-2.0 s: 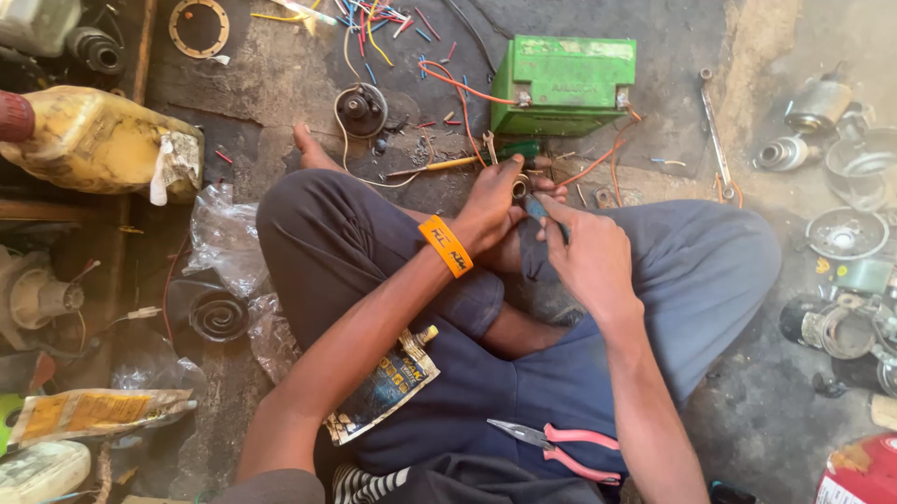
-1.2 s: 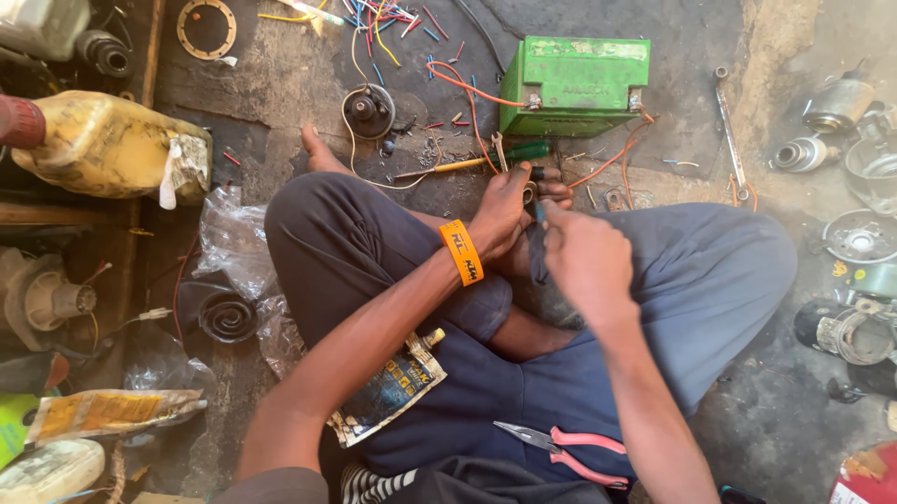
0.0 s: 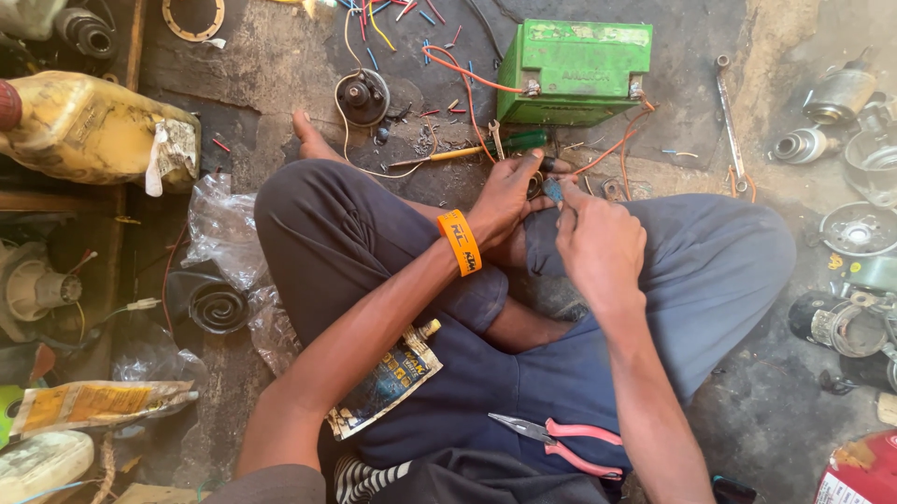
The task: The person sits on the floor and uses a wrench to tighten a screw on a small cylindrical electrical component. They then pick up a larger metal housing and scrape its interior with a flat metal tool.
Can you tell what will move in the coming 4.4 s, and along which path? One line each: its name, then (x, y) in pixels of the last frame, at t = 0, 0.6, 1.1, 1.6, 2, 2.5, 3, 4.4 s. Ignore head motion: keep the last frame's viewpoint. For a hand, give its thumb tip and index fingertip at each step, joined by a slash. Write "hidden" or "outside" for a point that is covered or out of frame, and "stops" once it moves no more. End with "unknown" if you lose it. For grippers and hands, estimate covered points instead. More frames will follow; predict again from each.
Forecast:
flat metal bar tool: (555, 193) (561, 204) (554, 198) (583, 178) (599, 180) (612, 164) (610, 161) (574, 130)
left hand: (538, 150)/(561, 168) (516, 146)/(545, 158) (522, 149)/(555, 161) (541, 166)/(545, 154) (531, 157)/(543, 145) (565, 201)/(557, 166) (559, 186)/(545, 173) (84, 205)/(10, 192)
right hand: (569, 209)/(561, 188) (557, 200)/(552, 173) (550, 196)/(543, 171) (580, 184)/(591, 134) (609, 176)/(617, 131) (612, 176)/(621, 131) (612, 167)/(620, 128) (628, 153)/(637, 116)

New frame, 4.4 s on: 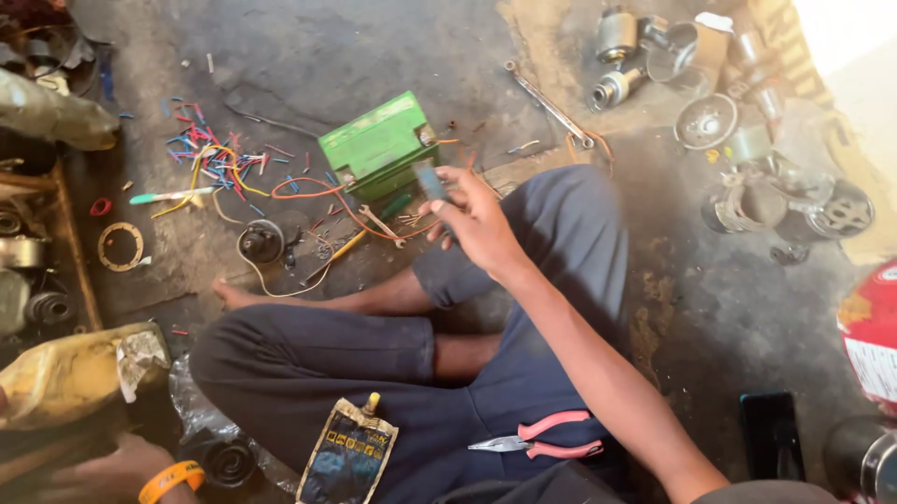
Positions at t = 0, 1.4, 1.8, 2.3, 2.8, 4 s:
flat metal bar tool: (436, 193) (486, 172) stops
left hand: (106, 435)/(52, 450) (279, 400)/(222, 380) (188, 395)/(196, 381) (263, 416)/(208, 407) (329, 443)/(287, 397) (80, 270)/(58, 275)
right hand: (438, 205)/(435, 174) (501, 186)/(495, 163) (599, 219)/(601, 198) (477, 201)/(487, 164) (465, 220)/(469, 187) (464, 232)/(461, 197)

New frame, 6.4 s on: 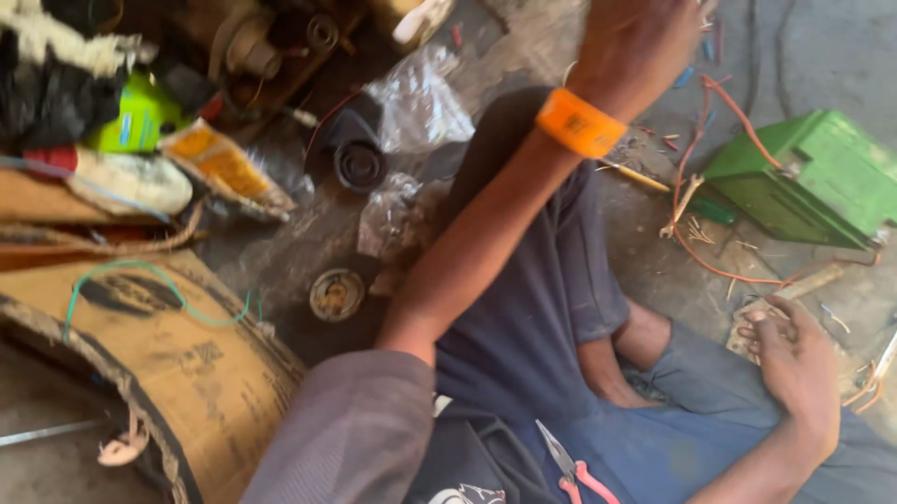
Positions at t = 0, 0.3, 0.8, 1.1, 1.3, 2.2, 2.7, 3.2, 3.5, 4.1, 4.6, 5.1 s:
round metal housing with rusty interior: (336, 295) (336, 295) (336, 295) (336, 295) (336, 295) (586, 182) (794, 313) (804, 314) (805, 315) (762, 300) (732, 101) (751, 203)
small open-ended wrench: (681, 206) (681, 206) (681, 206) (681, 206) (681, 206) (681, 206) (681, 206) (681, 206) (681, 206) (681, 206) (681, 206) (714, 232)
right hand: (757, 318)/(765, 301) (751, 321)/(761, 300) (745, 314)/(757, 286) (740, 317)/(750, 289) (730, 316)/(739, 286) (754, 319)/(755, 290) (789, 328)/(778, 302) (810, 334)/(783, 314) (815, 337)/(786, 315) (767, 311)/(721, 301) (842, 341)/(813, 323) (678, 242)/(682, 253)

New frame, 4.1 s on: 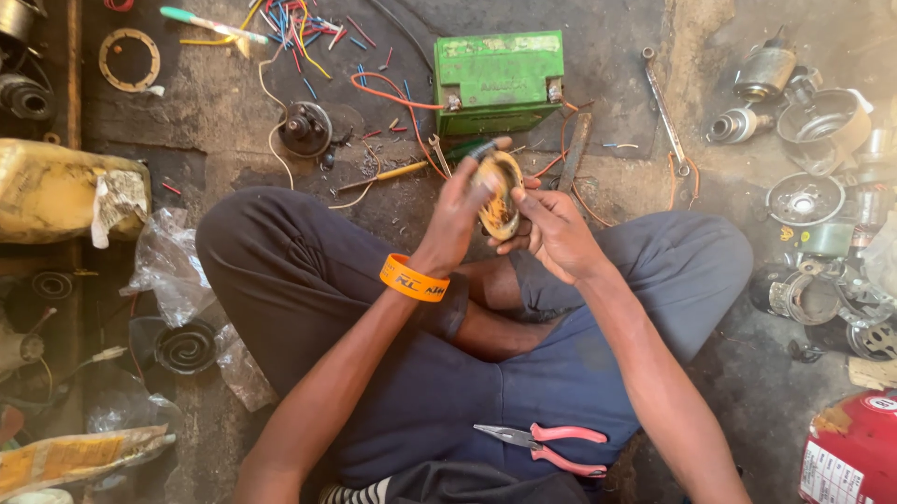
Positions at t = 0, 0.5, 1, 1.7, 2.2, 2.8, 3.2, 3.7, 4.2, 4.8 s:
round metal housing with rusty interior: (499, 195) (252, 133) (397, 154) (395, 149) (413, 156) (423, 163) (436, 166) (455, 166) (474, 166) (471, 176)
small open-ended wrench: (440, 155) (440, 155) (455, 165) (485, 183) (457, 210) (451, 219) (455, 215) (464, 209) (466, 209) (475, 196)
left hand: (477, 171)/(504, 145) (208, 132)/(267, 73) (362, 114)/(419, 94) (356, 122)/(402, 89) (374, 124)/(425, 99) (395, 133)/(430, 104) (421, 153)/(440, 104) (448, 166)/(456, 105) (462, 180)/(477, 118) (455, 169)/(488, 135)
right hand: (523, 188)/(496, 205) (586, 163)/(563, 165) (446, 180)/(460, 182) (498, 200)/(478, 171) (464, 207)/(448, 205) (460, 210)/(445, 221) (465, 208)/(449, 212) (477, 202)/(459, 204) (477, 204)/(457, 202) (481, 208)/(465, 204)

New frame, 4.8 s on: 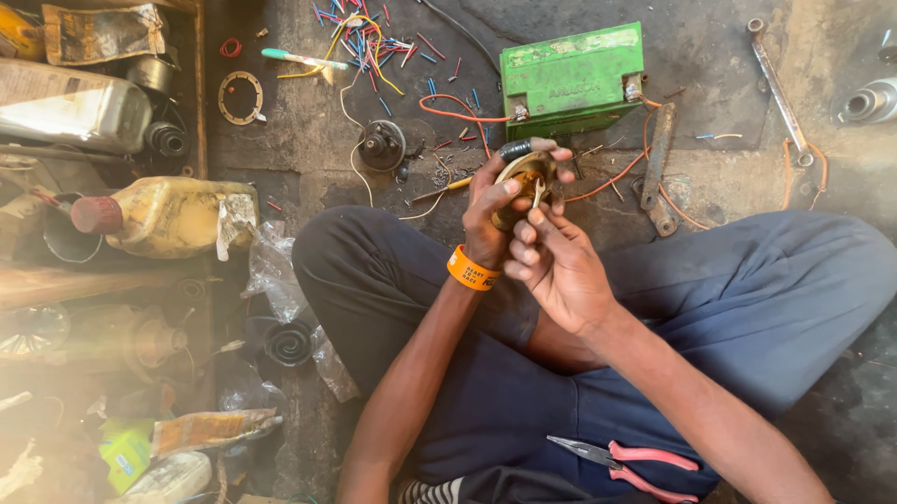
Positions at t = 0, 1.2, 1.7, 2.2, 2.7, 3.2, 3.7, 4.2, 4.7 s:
round metal housing with rusty interior: (523, 189) (509, 191) (516, 216) (513, 200) (530, 197) (536, 196) (532, 200) (539, 196) (539, 202)
small open-ended wrench: (534, 206) (526, 214) (543, 216) (553, 229) (528, 235) (528, 238) (542, 225) (527, 242) (525, 252)
left hand: (509, 182)/(547, 142) (494, 165)/(537, 147) (518, 155)/(555, 175) (507, 154)/(545, 156) (507, 161)/(554, 139) (514, 171)/(559, 136) (503, 162)/(551, 131) (511, 163)/(551, 127) (510, 169)/(561, 142)
right hand: (542, 217)/(525, 214) (527, 218)/(510, 222) (541, 220)/(526, 218) (551, 216)/(537, 233) (537, 221)/(516, 233) (532, 224)/(513, 235) (537, 217)/(522, 231) (536, 222)/(515, 234) (524, 233)/(511, 246)

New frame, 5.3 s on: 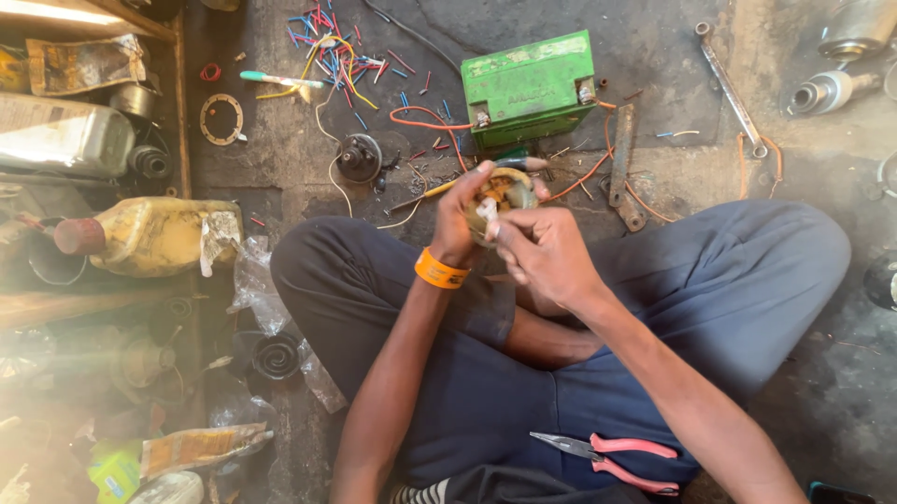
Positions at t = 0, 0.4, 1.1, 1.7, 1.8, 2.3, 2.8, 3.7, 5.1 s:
small open-ended wrench: (495, 228) (502, 242) (502, 244) (500, 242) (500, 242) (504, 238) (500, 221) (512, 220) (521, 210)
left hand: (484, 163)/(538, 166) (469, 156)/(531, 150) (488, 169)/(528, 141) (490, 171)/(526, 150) (489, 171)/(527, 150) (487, 170)/(515, 136) (486, 171)/(524, 139) (503, 174)/(541, 165) (492, 159)/(523, 132)
right hand: (490, 235)/(484, 249) (502, 221)/(485, 237) (497, 222)/(488, 242) (490, 227)/(491, 248) (490, 227)/(490, 248) (496, 222)/(492, 242) (497, 216)/(491, 234) (509, 222)/(506, 242) (524, 205)/(512, 225)

